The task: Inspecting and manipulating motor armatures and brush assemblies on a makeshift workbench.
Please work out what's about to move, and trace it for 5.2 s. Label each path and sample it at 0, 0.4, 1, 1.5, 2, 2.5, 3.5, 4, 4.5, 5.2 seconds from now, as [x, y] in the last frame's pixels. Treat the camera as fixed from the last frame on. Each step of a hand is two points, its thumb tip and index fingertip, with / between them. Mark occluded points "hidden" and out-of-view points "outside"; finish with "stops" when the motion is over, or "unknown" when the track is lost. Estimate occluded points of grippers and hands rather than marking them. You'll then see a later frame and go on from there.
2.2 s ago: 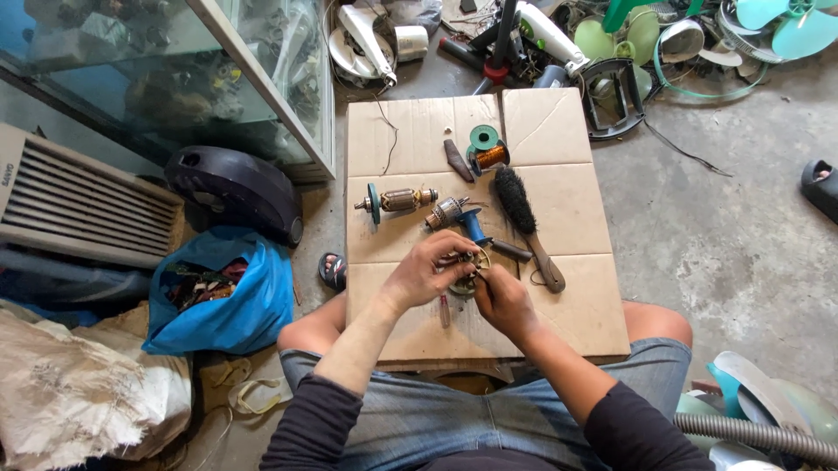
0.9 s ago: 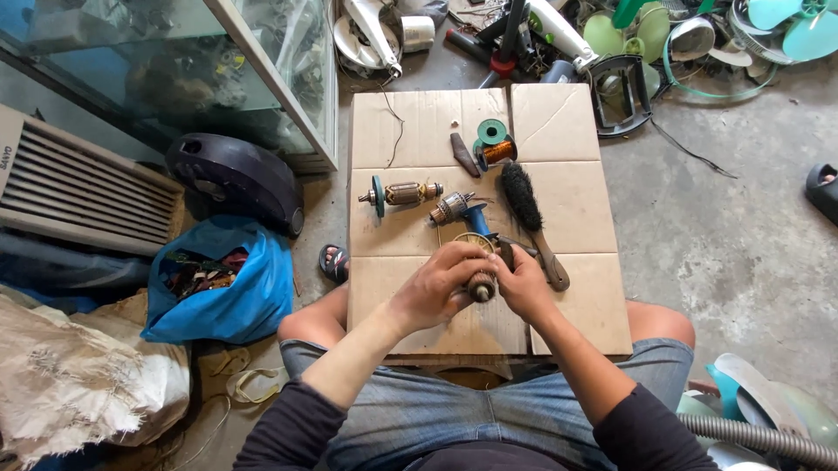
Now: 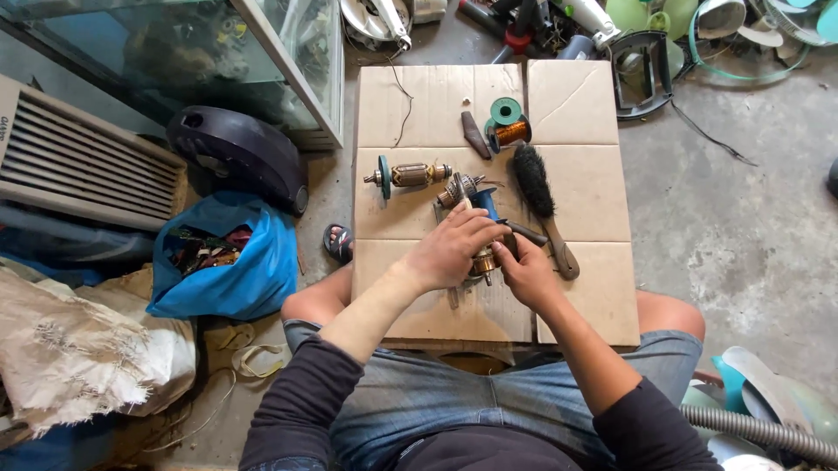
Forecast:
motor armature with copper commutator and long shaft: [477, 243] [476, 234] [468, 226] [464, 224] stops
small dark scraper blade: [509, 245] [511, 244] [509, 246] [509, 249] [500, 265] [502, 266] [488, 261] [491, 264] [495, 263] [504, 263]
left hand: [464, 246]/[507, 226] [485, 228]/[497, 204] [482, 211]/[478, 213] [483, 221]/[474, 207] [484, 221]/[477, 209] [485, 221]/[473, 199] [479, 209]/[469, 210] stops
right hand: [499, 244]/[496, 252] [497, 248]/[492, 245] [494, 251]/[491, 250] [509, 261]/[503, 236] [495, 264]/[496, 263] [494, 265]/[495, 267] [485, 263]/[491, 270] [486, 270]/[498, 271] [491, 267]/[500, 269] [497, 268]/[510, 270]

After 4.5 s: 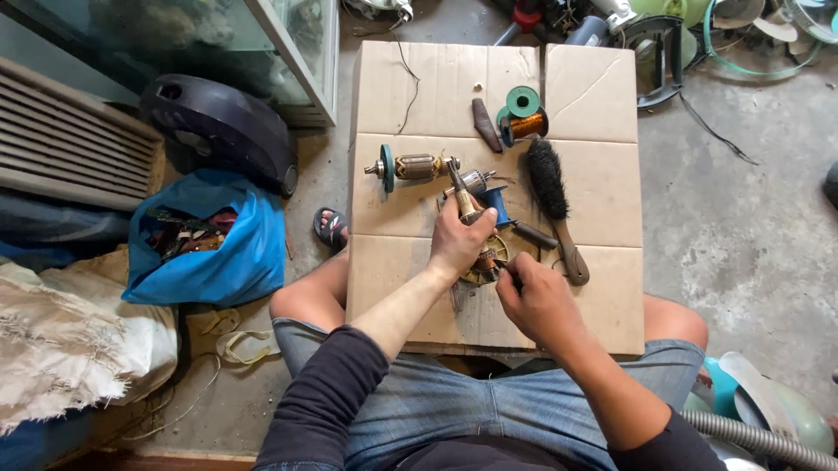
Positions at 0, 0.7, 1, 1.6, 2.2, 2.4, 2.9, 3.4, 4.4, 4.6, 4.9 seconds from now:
right hand: [502, 277]/[511, 279] [509, 277]/[521, 280] [501, 275]/[510, 279] [511, 283]/[522, 287] [505, 279]/[513, 283] [503, 275]/[509, 278] [506, 298]/[514, 300] [502, 274]/[512, 279] [507, 282]/[521, 283] [504, 282]/[520, 283] [504, 292]/[519, 297]

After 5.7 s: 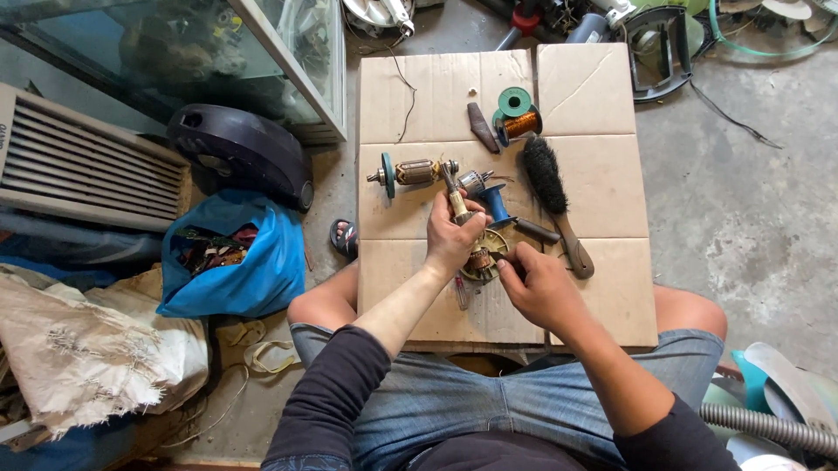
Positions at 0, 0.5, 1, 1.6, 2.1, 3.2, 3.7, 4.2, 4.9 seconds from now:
right hand: [502, 268]/[508, 269] [496, 270]/[504, 271] [502, 275]/[513, 278] [493, 270]/[503, 275] [503, 282]/[512, 287] [490, 270]/[500, 272] [503, 286]/[516, 288] [496, 266]/[504, 271] [492, 268]/[504, 273]

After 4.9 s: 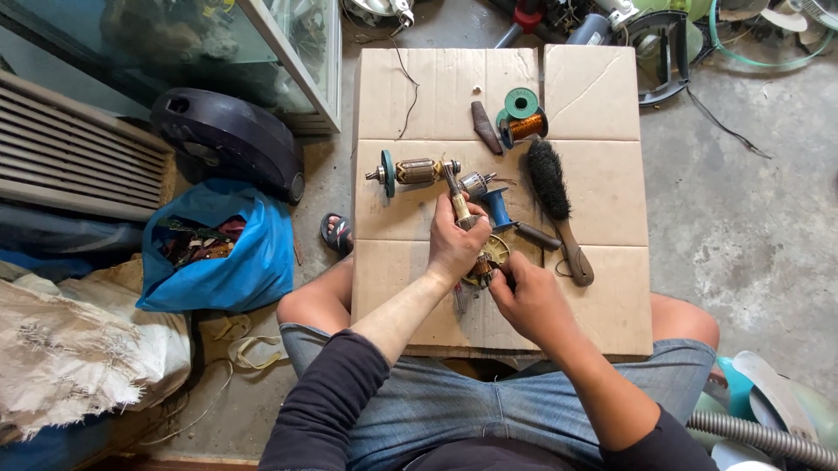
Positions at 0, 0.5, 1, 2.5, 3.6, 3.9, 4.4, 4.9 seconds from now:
motor armature with copper commutator and long shaft: [467, 224] [469, 223] [467, 224] [466, 228] [475, 301] [487, 334] [499, 335] [499, 340]
small dark scraper blade: [503, 272] [520, 270] [509, 271] [544, 272] [575, 311] [534, 347] [520, 364] [534, 363]
left hand: [484, 224]/[470, 200] [485, 222]/[469, 200] [482, 221]/[466, 199] [458, 199]/[451, 203] [492, 326]/[484, 277] [491, 354]/[507, 305] [518, 398]/[522, 305] [521, 405]/[520, 311]
right hand: [494, 276]/[505, 281] [522, 280]/[531, 286] [500, 274]/[507, 281] [497, 288]/[518, 244] [600, 293]/[563, 277] [549, 362]/[524, 331] [531, 382]/[528, 367] [536, 360]/[534, 351]

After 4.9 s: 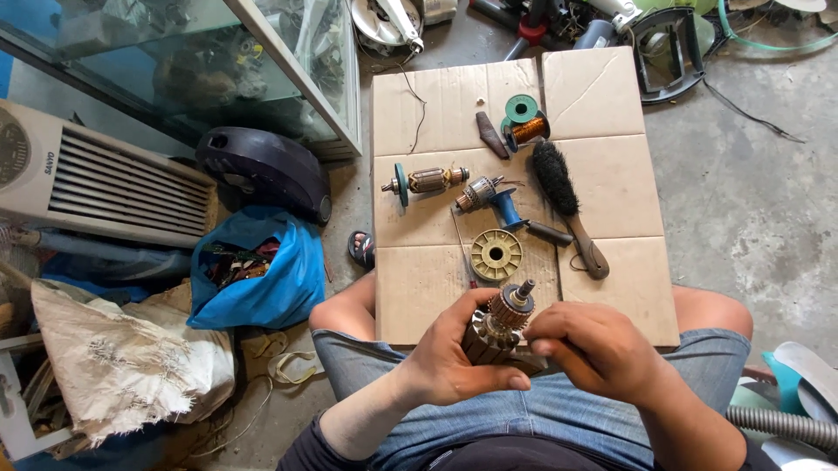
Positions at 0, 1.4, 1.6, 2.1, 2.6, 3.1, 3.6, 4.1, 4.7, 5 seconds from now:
small dark scraper blade: [534, 351] [549, 335] [555, 337] [550, 336] [550, 326] [532, 335] [522, 345] [523, 341] [521, 348] [522, 352]
left hand: [520, 388]/[515, 300] [520, 363]/[519, 292] [523, 364]/[520, 294] [518, 359]/[521, 291] [514, 355]/[515, 295] [522, 363]/[516, 290] [529, 370]/[523, 299] stops
right hand: [537, 348]/[534, 339] [528, 338]/[544, 332] [530, 336]/[545, 334] [526, 337]/[540, 336] [523, 332]/[545, 335] [541, 341]/[537, 324] [533, 355]/[547, 353] [533, 351]/[547, 344] [531, 359]/[555, 358] [534, 363]/[564, 358]

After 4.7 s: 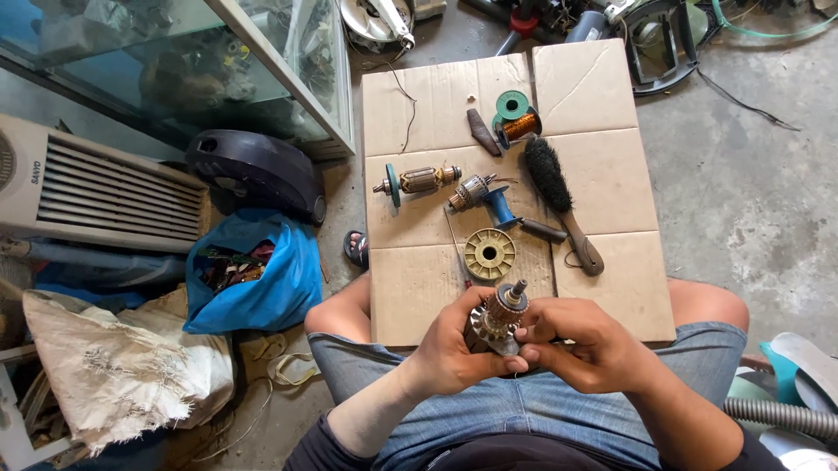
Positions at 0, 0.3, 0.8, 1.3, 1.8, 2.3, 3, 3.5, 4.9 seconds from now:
small dark scraper blade: [513, 347] [515, 350] [516, 348] [523, 348] [524, 337] [519, 332] [519, 342] [524, 347] [534, 323]
left hand: [520, 373]/[515, 302] [520, 374]/[517, 308] [522, 371]/[517, 302] [519, 377]/[510, 302] [506, 360]/[503, 301] [510, 354]/[505, 290] [502, 365]/[513, 311] [515, 374]/[520, 306] [507, 349]/[495, 286]
right hand: [523, 357]/[547, 356] [527, 361]/[557, 356] [526, 359]/[549, 360] [537, 355]/[565, 354] [530, 345]/[540, 337] [521, 342]/[533, 337] [519, 356]/[541, 349] [533, 357]/[548, 348] [544, 323]/[547, 324]

